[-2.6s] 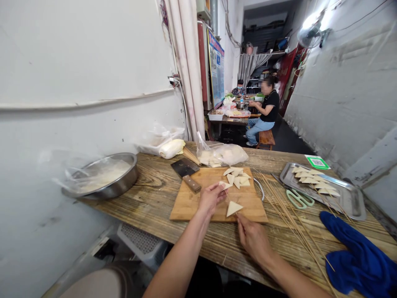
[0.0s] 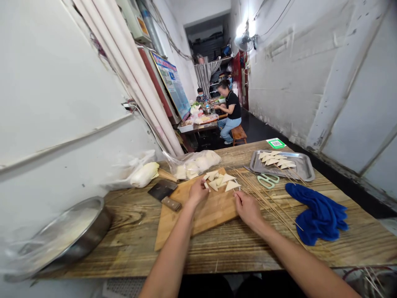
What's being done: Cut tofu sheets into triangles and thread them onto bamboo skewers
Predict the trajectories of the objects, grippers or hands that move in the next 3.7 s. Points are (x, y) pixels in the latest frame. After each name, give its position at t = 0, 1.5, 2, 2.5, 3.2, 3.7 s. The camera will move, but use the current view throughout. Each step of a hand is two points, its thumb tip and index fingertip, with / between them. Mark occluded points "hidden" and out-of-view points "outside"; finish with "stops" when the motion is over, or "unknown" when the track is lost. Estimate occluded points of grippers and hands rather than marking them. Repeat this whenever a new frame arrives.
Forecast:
bamboo skewer with tofu: (232, 185) (226, 191) (224, 192) (223, 196) (215, 208) (215, 208)
tofu triangle: (227, 178) (221, 183) (218, 184) (216, 188) (208, 203) (208, 203)
tofu triangle: (207, 183) (194, 190) (199, 188) (202, 190) (197, 191) (197, 192)
left hand: (209, 189)/(208, 183) (198, 189)/(196, 184) (197, 187)/(198, 186) (201, 190)/(200, 189) (194, 193)/(196, 191) (194, 193)/(195, 191)
right hand: (237, 195)/(234, 198) (232, 201)/(229, 203) (231, 203)/(227, 202) (229, 206)/(225, 206) (223, 217)/(221, 219) (223, 217)/(220, 217)

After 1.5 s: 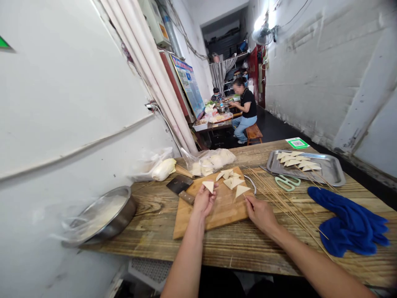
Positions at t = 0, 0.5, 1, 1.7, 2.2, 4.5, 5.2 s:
bamboo skewer with tofu: (241, 190) (239, 191) (238, 195) (230, 206) (230, 206) (240, 190) (240, 192)
tofu triangle: (236, 182) (233, 183) (231, 186) (223, 201) (223, 200) (233, 183) (232, 184)
tofu triangle: (209, 186) (215, 185) (217, 187) (212, 188) (211, 189) (209, 197) (214, 197)
right hand: (247, 201)/(244, 202) (246, 202)/(242, 201) (244, 206)/(239, 205) (238, 216)/(235, 217) (237, 215)/(234, 216) (247, 201)/(242, 200) (246, 203)/(242, 200)

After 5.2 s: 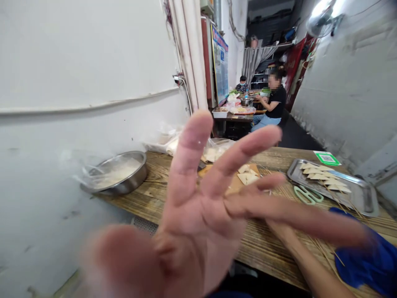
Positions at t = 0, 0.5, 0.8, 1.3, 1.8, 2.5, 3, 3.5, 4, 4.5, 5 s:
bamboo skewer with tofu: (258, 190) (257, 191) (255, 192) (251, 194) (244, 202) (243, 202) (244, 202) (242, 201) (240, 200) stops
tofu triangle: (252, 180) (251, 181) (250, 182) (245, 184) (237, 193) (237, 193) (237, 194) (236, 193) stops
tofu triangle: (227, 187) (229, 187) (226, 186) (229, 185) (225, 179) (226, 179) stops
right hand: (264, 203)/(258, 199) (263, 203)/(258, 201) (261, 204)/(256, 202) (258, 207)/(252, 203) (251, 212)/(245, 212) (251, 212)/(245, 213) (251, 212)/(246, 214) (250, 212)/(244, 214) (245, 211)/(240, 211) stops

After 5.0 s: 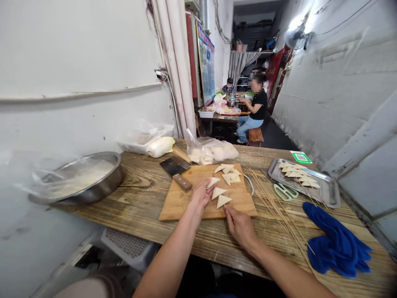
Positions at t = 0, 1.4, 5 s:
left hand: (211, 179)/(212, 178) (209, 182)/(215, 180) (227, 185)/(224, 180)
right hand: (228, 212)/(223, 212) (230, 213)/(226, 217) (281, 218)/(280, 219)

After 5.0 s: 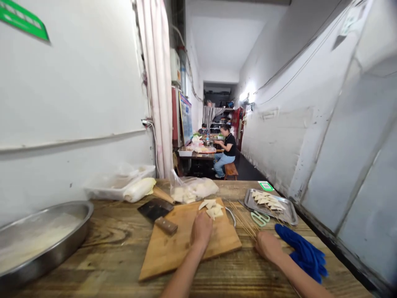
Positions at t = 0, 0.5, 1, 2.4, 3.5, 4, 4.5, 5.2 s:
thin bamboo skewer: (251, 233) (243, 235) (224, 236) (215, 236) (213, 225) stops
tofu triangle: hidden hidden (210, 216) (197, 221) (197, 214) stops
left hand: (212, 219)/(209, 214) (217, 215)/(215, 215) (213, 217)/(214, 213) (196, 221)/(199, 219) (195, 214)/(196, 212) (195, 214)/(196, 212) stops
right hand: (260, 242)/(259, 244) (253, 248)/(253, 249) (236, 253)/(237, 260) (231, 253)/(225, 247) (224, 230)/(219, 227) stops

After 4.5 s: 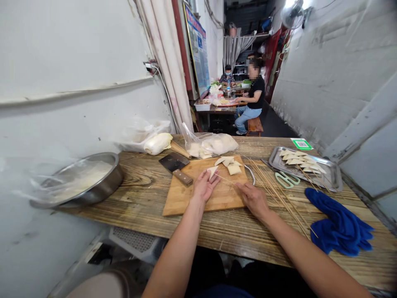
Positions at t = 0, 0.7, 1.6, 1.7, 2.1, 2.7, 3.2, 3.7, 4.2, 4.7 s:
thin bamboo skewer: (227, 183) (227, 182) (227, 182) (227, 181) (226, 181) (228, 179) (254, 170) (244, 175) (237, 180) (243, 178)
tofu triangle: (212, 171) (214, 171) (215, 172) (216, 173) (216, 173) (221, 172) (250, 163) (238, 170) (231, 175) (240, 175)
tofu triangle: hidden hidden hidden hidden hidden hidden (235, 170) (223, 172) (223, 174) (222, 176)
left hand: (211, 171)/(209, 170) (213, 171)/(212, 172) (212, 171)/(214, 170) (213, 171)/(215, 170) (215, 171)/(217, 171) (219, 172)/(220, 173) (238, 177)/(236, 168) (221, 175)/(225, 170) (229, 168)/(230, 169) (225, 170)/(224, 171)
right hand: (240, 190)/(235, 186) (239, 190)/(233, 186) (236, 189)/(232, 185) (236, 189)/(232, 184) (236, 189)/(231, 184) (235, 188)/(230, 183) (258, 175)/(253, 171) (250, 181)/(245, 179) (243, 186)/(237, 181) (247, 182)/(241, 181)

